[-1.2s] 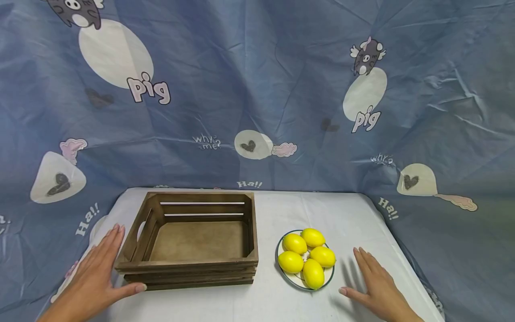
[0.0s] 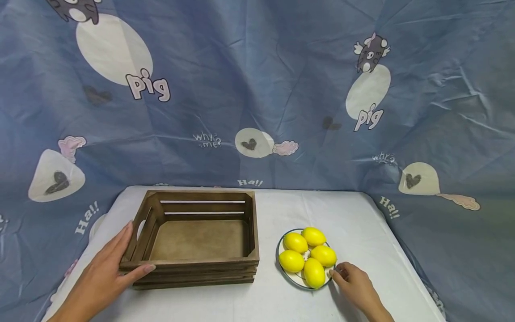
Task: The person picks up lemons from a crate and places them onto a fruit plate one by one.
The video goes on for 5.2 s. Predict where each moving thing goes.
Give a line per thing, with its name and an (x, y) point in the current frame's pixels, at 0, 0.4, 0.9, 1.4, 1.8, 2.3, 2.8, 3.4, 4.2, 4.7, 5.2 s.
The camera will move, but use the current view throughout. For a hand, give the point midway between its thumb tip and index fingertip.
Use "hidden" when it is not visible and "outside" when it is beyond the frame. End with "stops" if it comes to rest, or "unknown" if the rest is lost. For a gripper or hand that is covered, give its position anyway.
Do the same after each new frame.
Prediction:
white plate with blue rim: (306, 259) (307, 259) (307, 258) (306, 255) (299, 227) (235, 220) (199, 225) (196, 235) (216, 230) (264, 207) (311, 232)
yellow lemon: (314, 273) (314, 273) (316, 272) (314, 269) (313, 240) (251, 228) (208, 230) (187, 249) (222, 255) stops
yellow lemon: (323, 256) (323, 256) (323, 254) (322, 251) (318, 219) (254, 202) (213, 205) (198, 221) (191, 228) stops
yellow lemon: (313, 237) (313, 237) (313, 236) (310, 232) (302, 200) (235, 189) (193, 196) (179, 217) (162, 232) stops
yellow lemon: (295, 242) (295, 242) (295, 243) (293, 239) (285, 212) (217, 206) (177, 217) (170, 237) (179, 247) stops
yellow lemon: (291, 261) (291, 261) (292, 262) (290, 259) (284, 234) (219, 231) (178, 240) (162, 254) (159, 259) stops
right hand: (326, 271) (326, 276) (325, 273) (324, 266) (320, 236) (263, 218) (225, 218) (213, 230) (226, 218) (288, 203) (333, 240)

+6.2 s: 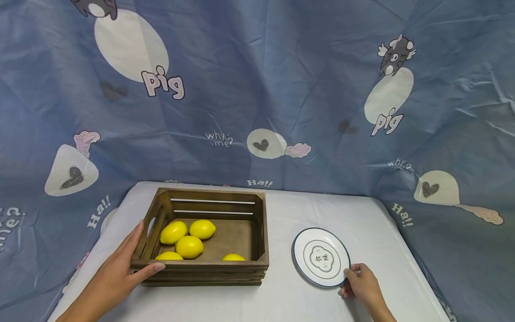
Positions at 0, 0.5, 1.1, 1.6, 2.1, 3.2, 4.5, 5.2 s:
right hand: (344, 270) (345, 268) (347, 265) (348, 252) (343, 251) (273, 225) (222, 239) (216, 252)

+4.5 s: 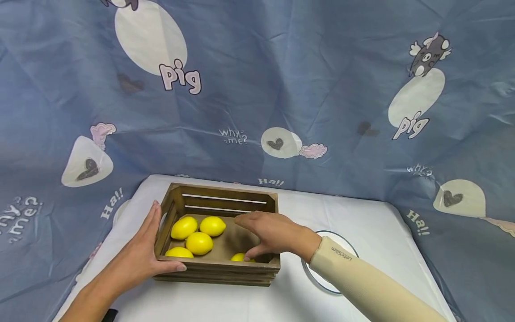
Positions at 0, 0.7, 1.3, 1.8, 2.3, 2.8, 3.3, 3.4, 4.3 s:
yellow lemon: (241, 259) (241, 259) (238, 259) (240, 258) (234, 252) (234, 243) (234, 234) (235, 232) (257, 235)
right hand: (234, 239) (226, 251) (230, 256) (237, 259) (232, 252) (226, 243) (225, 235) (226, 234) (246, 237)

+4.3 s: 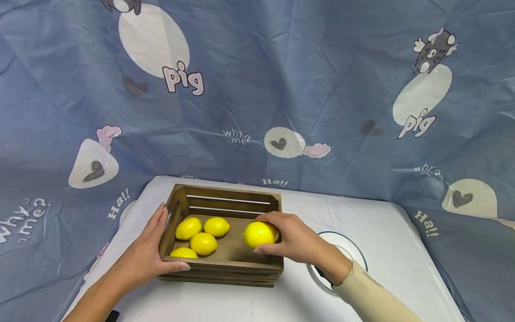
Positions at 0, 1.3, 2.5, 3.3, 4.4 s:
yellow lemon: (260, 235) (335, 239) stops
right hand: (249, 237) (327, 239) (330, 243) (332, 244) (325, 231)

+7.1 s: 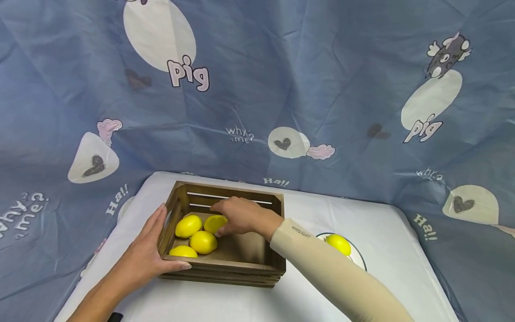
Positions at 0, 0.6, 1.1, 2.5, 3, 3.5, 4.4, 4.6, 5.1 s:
yellow lemon: (216, 224) (215, 224) (215, 225) (219, 228) (223, 225) (228, 222) (279, 225) (294, 233) (332, 242)
right hand: (208, 221) (209, 220) (209, 221) (215, 229) (220, 224) (224, 221) (273, 228) (288, 235) (326, 243)

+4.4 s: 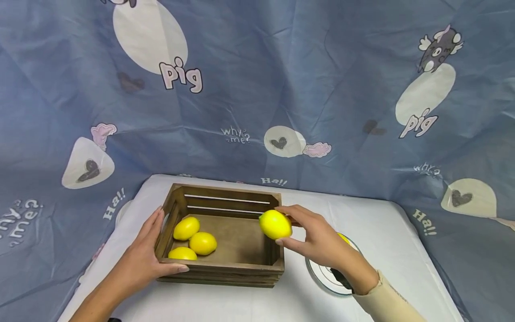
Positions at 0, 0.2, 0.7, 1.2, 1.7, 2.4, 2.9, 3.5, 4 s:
yellow lemon: (275, 224) (291, 233) (330, 240) (358, 248) (363, 259) (364, 261) (360, 263) stops
right hand: (269, 228) (285, 234) (324, 241) (352, 249) (359, 259) (361, 261) (355, 263) stops

